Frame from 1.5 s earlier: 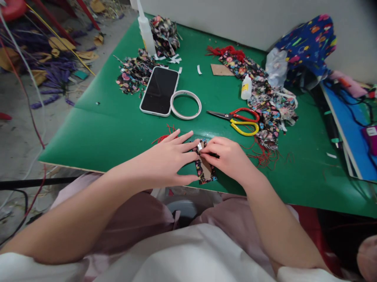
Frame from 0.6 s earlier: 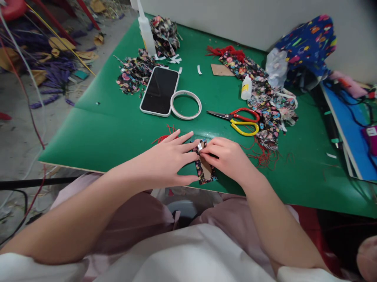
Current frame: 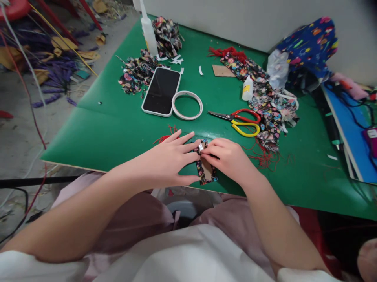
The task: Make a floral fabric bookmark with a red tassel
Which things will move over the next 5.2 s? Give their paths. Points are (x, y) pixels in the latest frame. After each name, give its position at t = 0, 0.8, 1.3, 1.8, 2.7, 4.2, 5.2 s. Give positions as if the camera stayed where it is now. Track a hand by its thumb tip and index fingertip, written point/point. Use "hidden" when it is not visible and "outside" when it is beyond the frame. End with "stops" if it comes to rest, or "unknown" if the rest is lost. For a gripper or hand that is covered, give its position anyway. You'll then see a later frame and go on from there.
right hand: (203, 155)/(202, 156) (205, 154)/(203, 156) (204, 156)/(202, 157) (204, 155)/(203, 156) (204, 155)/(203, 157) (205, 154)/(203, 153) (203, 155)/(202, 144)

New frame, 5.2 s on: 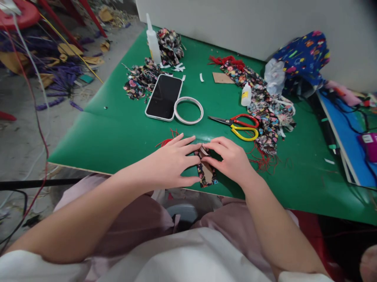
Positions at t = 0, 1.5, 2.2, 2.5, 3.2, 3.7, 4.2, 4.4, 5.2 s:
white tape backing strip: (203, 148) (200, 142) stops
left hand: (198, 179)/(204, 162) (201, 181)/(200, 166) (202, 173)/(203, 169) (201, 173)/(202, 169) (202, 168)/(200, 167) stops
right hand: (203, 158)/(203, 147) (203, 141)/(204, 142) (206, 139)/(207, 141) (203, 146)/(203, 146) stops

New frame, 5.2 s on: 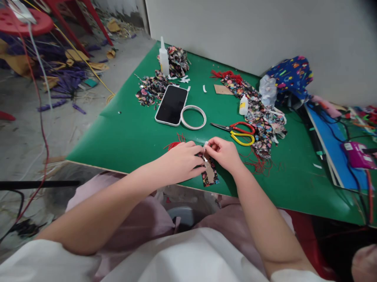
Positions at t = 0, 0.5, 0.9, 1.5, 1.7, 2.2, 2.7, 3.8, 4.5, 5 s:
floral fabric-covered cardboard bookmark: (209, 168) (208, 168) (208, 168) (208, 167) (209, 167) (204, 163) (207, 153) (207, 149) stops
red tassel: (174, 144) (174, 144) (174, 144) (174, 144) (174, 144) (174, 144) (174, 144) (179, 143) (198, 122) (206, 125)
white tape backing strip: (206, 145) (206, 144) (208, 143) (212, 139) (213, 138) (146, 94) (144, 107) stops
left hand: (206, 169)/(203, 168) (205, 168)/(201, 166) (206, 165)/(204, 165) (209, 143)/(215, 134) (208, 140)/(218, 129) (142, 93)/(148, 88) (140, 101)/(146, 99) (183, 139)/(182, 143) (200, 118)/(196, 122) (207, 127)/(208, 127)
right hand: (205, 147)/(207, 149) (206, 147)/(207, 148) (209, 143)/(210, 145) (212, 141)/(213, 143) (213, 141)/(213, 142) (200, 170)/(207, 150) (220, 157)/(204, 146) (212, 132)/(200, 128) (205, 138)/(204, 116) (205, 135)/(206, 113)

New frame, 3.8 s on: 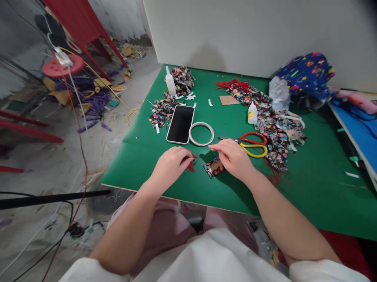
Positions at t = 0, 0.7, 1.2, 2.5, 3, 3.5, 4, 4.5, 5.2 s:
red tassel: (190, 164) (205, 149) (213, 149) (214, 151) (217, 153) (217, 152) (213, 154) (216, 151) (213, 152)
left hand: (193, 159)/(193, 162) (207, 144)/(203, 146) (214, 149)/(216, 147) (212, 152)/(212, 150) (209, 152)/(217, 147) (208, 154)/(219, 150) (218, 160)/(219, 138) (212, 152)/(215, 149) (209, 152)/(212, 150)
right hand: (220, 151)/(208, 148) (213, 162)/(211, 138) (213, 157)/(213, 136) (217, 152)/(216, 159) (235, 140)/(221, 136) (213, 158)/(207, 149) (215, 154)/(213, 152) (216, 155)/(215, 145) (216, 152)/(215, 151)

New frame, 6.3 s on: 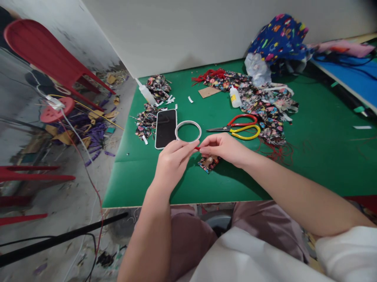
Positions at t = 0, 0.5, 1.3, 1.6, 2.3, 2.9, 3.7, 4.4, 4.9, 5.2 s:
red tassel: (197, 148) (196, 149) (198, 151) (196, 150) (194, 152) (191, 154) (191, 155) stops
left hand: (194, 151)/(200, 143) (193, 149)/(197, 148) (194, 151)/(199, 151) (194, 152)/(198, 148) (194, 153)/(197, 151) (194, 153)/(197, 153) (193, 156)/(197, 154) (193, 157)/(197, 156) stops
right hand: (197, 151)/(200, 151) (198, 155)/(197, 152) (197, 154)/(201, 159) (198, 151)/(200, 157) (198, 154)/(198, 157) (197, 151)/(197, 156) (197, 153)/(200, 156) (197, 152)/(194, 158) (197, 157)/(200, 159) (198, 156)/(201, 158)

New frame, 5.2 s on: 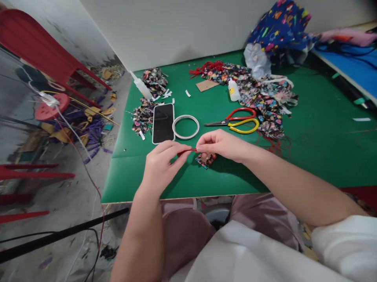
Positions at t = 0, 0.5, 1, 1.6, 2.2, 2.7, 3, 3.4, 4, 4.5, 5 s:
red tassel: (188, 151) (189, 149) (189, 148) (197, 161) (200, 166) (200, 165) stops
left hand: (188, 153)/(192, 149) (183, 153)/(187, 148) (184, 153)/(186, 148) (193, 165)/(194, 160) (196, 173)/(198, 172) (196, 174)/(200, 168) (196, 175)/(201, 168) (196, 174)/(201, 168) (202, 171)/(202, 169) (200, 168)/(200, 166) (200, 167)/(199, 167)
right hand: (195, 150)/(198, 152) (196, 147)/(198, 149) (196, 144)/(200, 148) (204, 154)/(207, 158) (206, 156)/(209, 159) stops

